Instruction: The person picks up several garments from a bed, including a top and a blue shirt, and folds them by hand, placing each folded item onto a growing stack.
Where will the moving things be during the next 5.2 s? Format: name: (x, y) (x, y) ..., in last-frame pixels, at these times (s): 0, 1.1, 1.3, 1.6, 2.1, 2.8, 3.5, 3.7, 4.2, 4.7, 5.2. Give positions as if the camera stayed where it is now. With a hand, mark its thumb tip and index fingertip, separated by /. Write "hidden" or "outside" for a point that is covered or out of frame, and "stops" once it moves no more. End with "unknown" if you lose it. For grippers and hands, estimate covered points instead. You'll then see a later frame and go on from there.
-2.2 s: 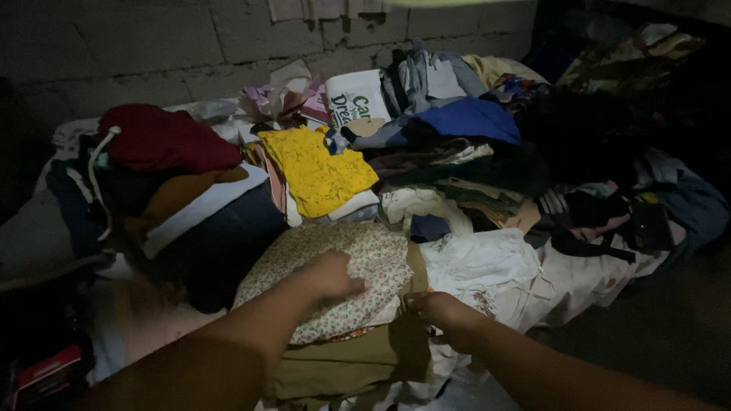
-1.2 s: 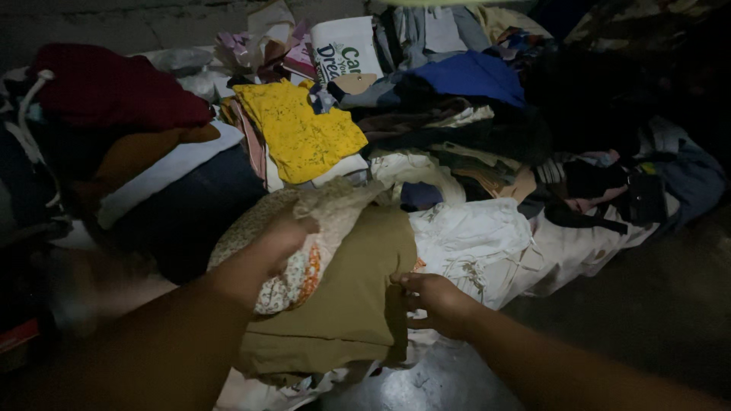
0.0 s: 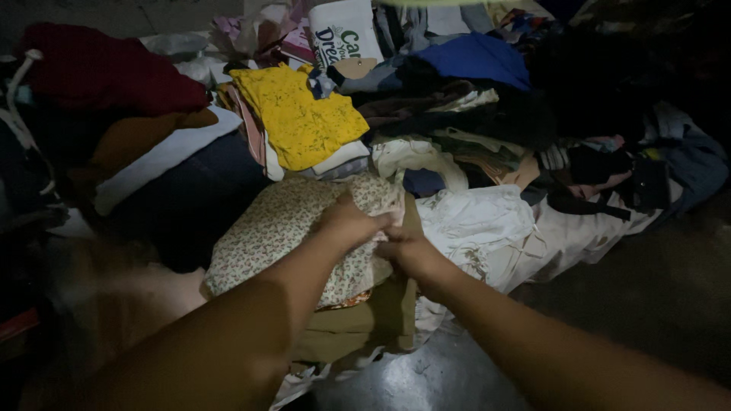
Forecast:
cream floral top: (295, 234) (286, 234) (278, 233) (286, 211) (297, 99) (362, 185) (351, 247) (351, 248) (322, 246) (267, 242) (258, 231)
pale pink folded garment with orange trim: (383, 228) (369, 256) (363, 253) (342, 243) (245, 264) stops
left hand: (391, 220)/(343, 193) (335, 247)/(332, 223) (339, 257)/(318, 224) (290, 186)/(273, 174) (239, 36)/(265, 44) (293, 108)/(301, 126) (378, 198)/(301, 215) (357, 202)/(297, 215) (303, 200)/(257, 207) (298, 201)/(252, 204) (295, 197)/(256, 198)
right hand: (376, 248)/(370, 238) (383, 273)/(398, 275) (378, 271)/(392, 275) (382, 237)/(390, 248) (390, 182)/(383, 200) (398, 179)/(388, 180) (433, 182)/(410, 198) (390, 205)/(402, 199) (370, 213)/(358, 215) (348, 203)/(326, 203) (347, 226)/(332, 226)

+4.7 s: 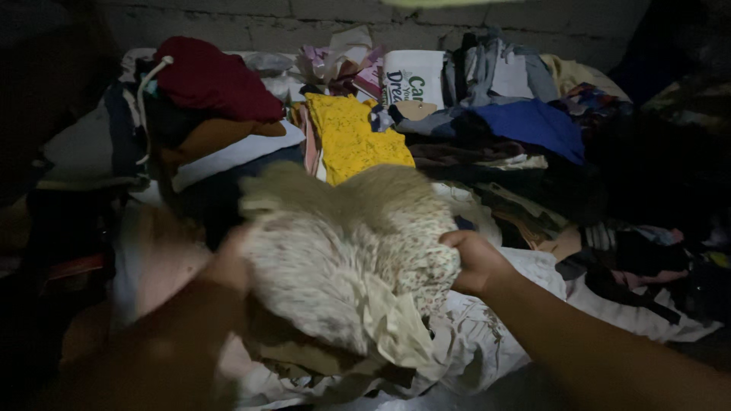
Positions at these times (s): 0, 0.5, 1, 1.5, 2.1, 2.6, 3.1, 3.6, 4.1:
cream floral top: (348, 260) (343, 247) (353, 274) (349, 202) (328, 162) (324, 170) (395, 46) (372, 136) (387, 177)
pale pink folded garment with orange trim: (326, 276) (326, 276) (326, 276) (397, 305) (380, 283) (385, 273) (400, 266) (433, 218) (430, 147)
left hand: (387, 228)/(342, 218) (385, 224)/(347, 214) (372, 218)/(345, 212) (327, 167)/(312, 162) (326, 151)/(318, 141) (322, 159)/(321, 149) (377, 79)/(380, 63) (379, 184)/(374, 163) (400, 101)/(403, 111)
right hand: (438, 246)/(414, 238) (430, 267)/(412, 262) (373, 269)/(351, 243) (461, 276)/(464, 287) (415, 273)/(404, 288) (420, 257)/(409, 258) (445, 254)/(428, 254) (466, 189)/(439, 182) (423, 133)/(404, 126)

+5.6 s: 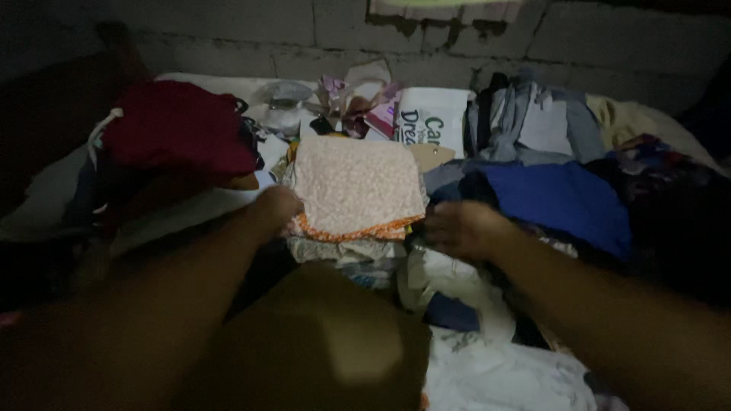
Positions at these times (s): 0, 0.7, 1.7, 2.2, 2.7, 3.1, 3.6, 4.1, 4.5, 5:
olive green garment: (314, 348) (320, 388) outside (373, 405) outside outside outside outside outside outside
left hand: (289, 221)/(298, 211) (283, 327)/(279, 334) (439, 400)/(447, 384) (321, 324)/(316, 308) (284, 331)/(290, 334) (289, 338)/(289, 337) (268, 312)/(258, 301) (228, 252)/(217, 241) (212, 162)/(196, 154) (527, 269)/(484, 241)
right hand: (443, 207)/(436, 214) (419, 376)/(423, 394) (470, 346)/(452, 366) (572, 400)/outside outside outside outside outside outside outside/(629, 410)

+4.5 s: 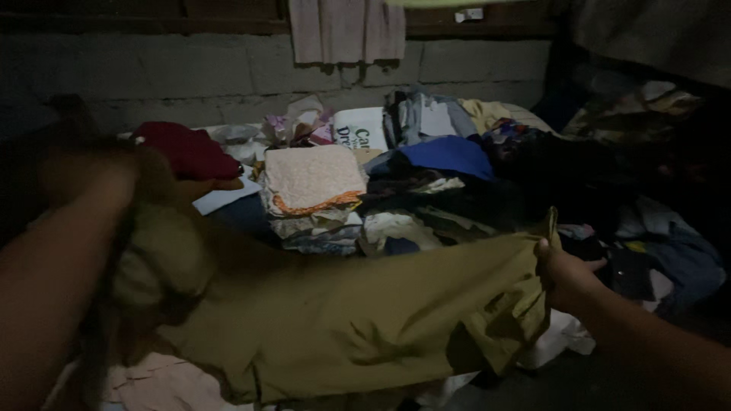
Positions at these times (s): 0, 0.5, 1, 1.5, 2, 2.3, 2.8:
olive green garment: (326, 314) (404, 278) (380, 273) (355, 273) (383, 297) (364, 292) (387, 321)
left hand: (188, 166)/(170, 165) (407, 173)/(383, 170) (506, 247)/(477, 226) (492, 256)/(448, 217) (467, 225)/(446, 215) (520, 286)/(492, 232) (367, 244)/(362, 242)
right hand: (545, 243)/(538, 251) (505, 225)/(483, 241) (511, 219)/(464, 239) (532, 214)/(462, 226) (500, 244)/(470, 254) (514, 234)/(481, 244) (530, 278)/(517, 283)

